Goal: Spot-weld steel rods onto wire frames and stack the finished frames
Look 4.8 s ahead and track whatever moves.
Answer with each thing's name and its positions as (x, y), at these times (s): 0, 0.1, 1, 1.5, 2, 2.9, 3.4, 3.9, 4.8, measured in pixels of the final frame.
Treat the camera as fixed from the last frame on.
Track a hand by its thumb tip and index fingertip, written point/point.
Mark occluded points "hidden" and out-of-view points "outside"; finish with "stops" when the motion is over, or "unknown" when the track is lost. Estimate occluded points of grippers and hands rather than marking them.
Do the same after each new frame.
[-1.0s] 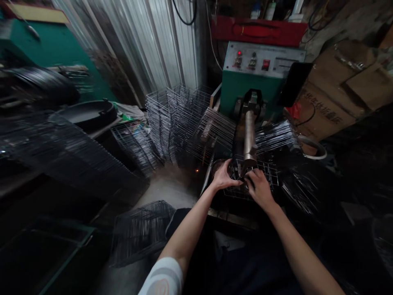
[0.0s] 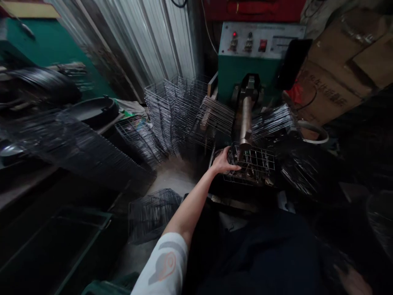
welded wire frame: (251, 165) (251, 164) (250, 161) (250, 161) (256, 164) (115, 204) (150, 214) hidden hidden
rectangular wire grid frame: hidden hidden hidden hidden hidden hidden hidden (252, 229) (249, 221)
left hand: (239, 168)/(230, 145) (238, 168)/(229, 146) (229, 152)/(229, 153) (226, 153)/(227, 148) (256, 186)/(249, 171) (138, 208)/(111, 195) (161, 204)/(148, 204) (174, 160)/(168, 155) (188, 154)/(191, 148)
right hand: (334, 255)/(334, 257) (330, 260)/(328, 261) (266, 150)/(263, 151) (255, 145)/(258, 152) (255, 146)/(261, 154) (259, 169)/(260, 172) unknown

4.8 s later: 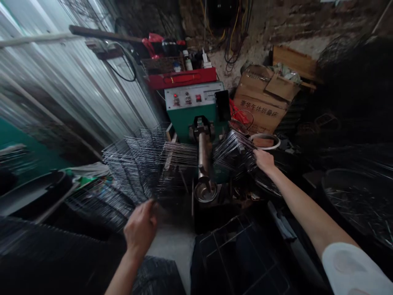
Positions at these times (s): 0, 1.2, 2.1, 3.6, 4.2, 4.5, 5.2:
rectangular wire grid frame: (236, 258) (241, 270) (247, 268) (242, 278) (242, 288) (242, 288) (241, 277)
rectangular wire loop: hidden hidden hidden hidden hidden outside (244, 278)
left hand: (154, 209)/(157, 200) (206, 284)/(205, 259) (207, 279)/(204, 254) (208, 286)/(204, 260) outside/(187, 260) outside (200, 260)/(190, 234)
right hand: (252, 154)/(254, 155) (273, 259)/(267, 245) (273, 256)/(271, 235) (272, 268)/(265, 248) (285, 276)/(271, 246) (256, 284)/(252, 214) (258, 237)/(252, 216)

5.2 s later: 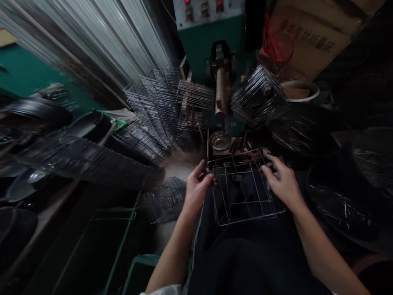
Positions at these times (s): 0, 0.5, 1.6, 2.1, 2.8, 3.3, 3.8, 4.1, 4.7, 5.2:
left hand: (212, 173)/(205, 157) (216, 183)/(216, 171) unknown
right hand: (263, 167)/(262, 153) (268, 183)/(264, 169) (299, 132)/(299, 131) (353, 124)/(344, 134) (293, 210)/(286, 195) (276, 196)/(274, 198) (270, 191)/(266, 181) (271, 191)/(266, 182) (270, 194)/(266, 184) (273, 221)/(271, 197)

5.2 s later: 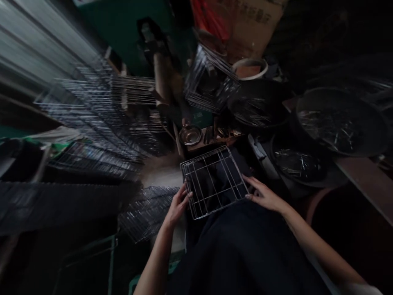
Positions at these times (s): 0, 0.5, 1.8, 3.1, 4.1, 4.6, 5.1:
rectangular wire grid frame: (214, 181) (213, 186) (225, 170) (222, 166) (212, 170) (207, 171) (204, 172)
right hand: (246, 196)/(242, 175) (245, 202)/(242, 178) (286, 172)/(287, 168) (315, 140)/(316, 142) (315, 138)/(319, 134) unknown

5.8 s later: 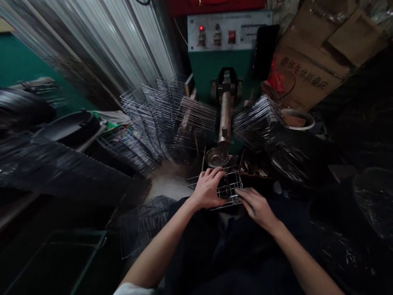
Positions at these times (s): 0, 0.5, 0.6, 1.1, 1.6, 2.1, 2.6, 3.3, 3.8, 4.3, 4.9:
rectangular wire grid frame: (221, 188) (219, 182) (218, 181) (212, 178) (215, 177) (215, 178) (214, 179) (214, 171) (213, 168) (214, 165) (210, 165)
bunch of short steel rods: (241, 197) (241, 199) (240, 198) (234, 187) (234, 185) (234, 185) (234, 185) (232, 173) (235, 166) (235, 165) (249, 189)
left hand: (225, 201)/(227, 176) (217, 199)/(221, 176) (216, 198)/(220, 175) (212, 188)/(215, 166) (212, 186)/(215, 165) (212, 186)/(215, 165) (212, 185)/(215, 164) (213, 172)/(216, 154) (212, 167)/(216, 147) (213, 165)/(215, 144) (196, 179)/(187, 157)
right hand: (242, 199)/(234, 190) (236, 197)/(229, 190) (235, 195)/(228, 189) (228, 184)/(223, 179) (228, 181)/(223, 176) (227, 182)/(222, 177) (227, 181)/(221, 176) (227, 169)/(222, 166) (229, 162)/(228, 163) (231, 163)/(230, 164) (249, 184)/(250, 189)

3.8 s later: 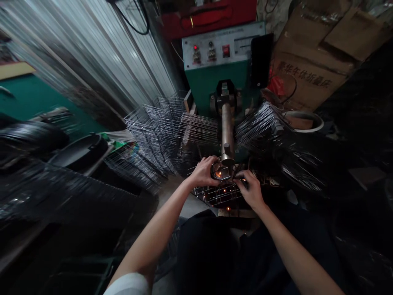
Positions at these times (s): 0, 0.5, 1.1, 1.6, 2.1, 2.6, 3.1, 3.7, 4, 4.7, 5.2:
rectangular wire grid frame: (220, 185) (221, 181) (216, 180) (220, 193) (236, 205) (257, 197) (257, 191) (253, 186) (253, 185) (249, 186) (247, 186)
bunch of short steel rods: (243, 182) (243, 180) (262, 208) (246, 225) (244, 233) (248, 212) (251, 212) (246, 205) (246, 204) (246, 199) (244, 194)
left hand: (219, 183)/(220, 161) (219, 182)/(219, 158) (203, 198)/(191, 173) (206, 211)/(195, 183) (217, 227)/(209, 190) (241, 218)/(231, 182) (242, 212)/(231, 178) (241, 207)/(229, 174) (241, 205)/(230, 174) (239, 206)/(226, 175) (238, 204)/(225, 174)
right hand: (236, 178)/(235, 179) (239, 178)/(238, 180) (262, 203)/(264, 207) (253, 237)/(243, 224) (233, 233)/(223, 233) (248, 216)/(235, 210) (248, 210)/(235, 204) (243, 201)/(232, 197) (243, 200)/(231, 196) (239, 199)/(238, 194) (241, 191)/(239, 190)

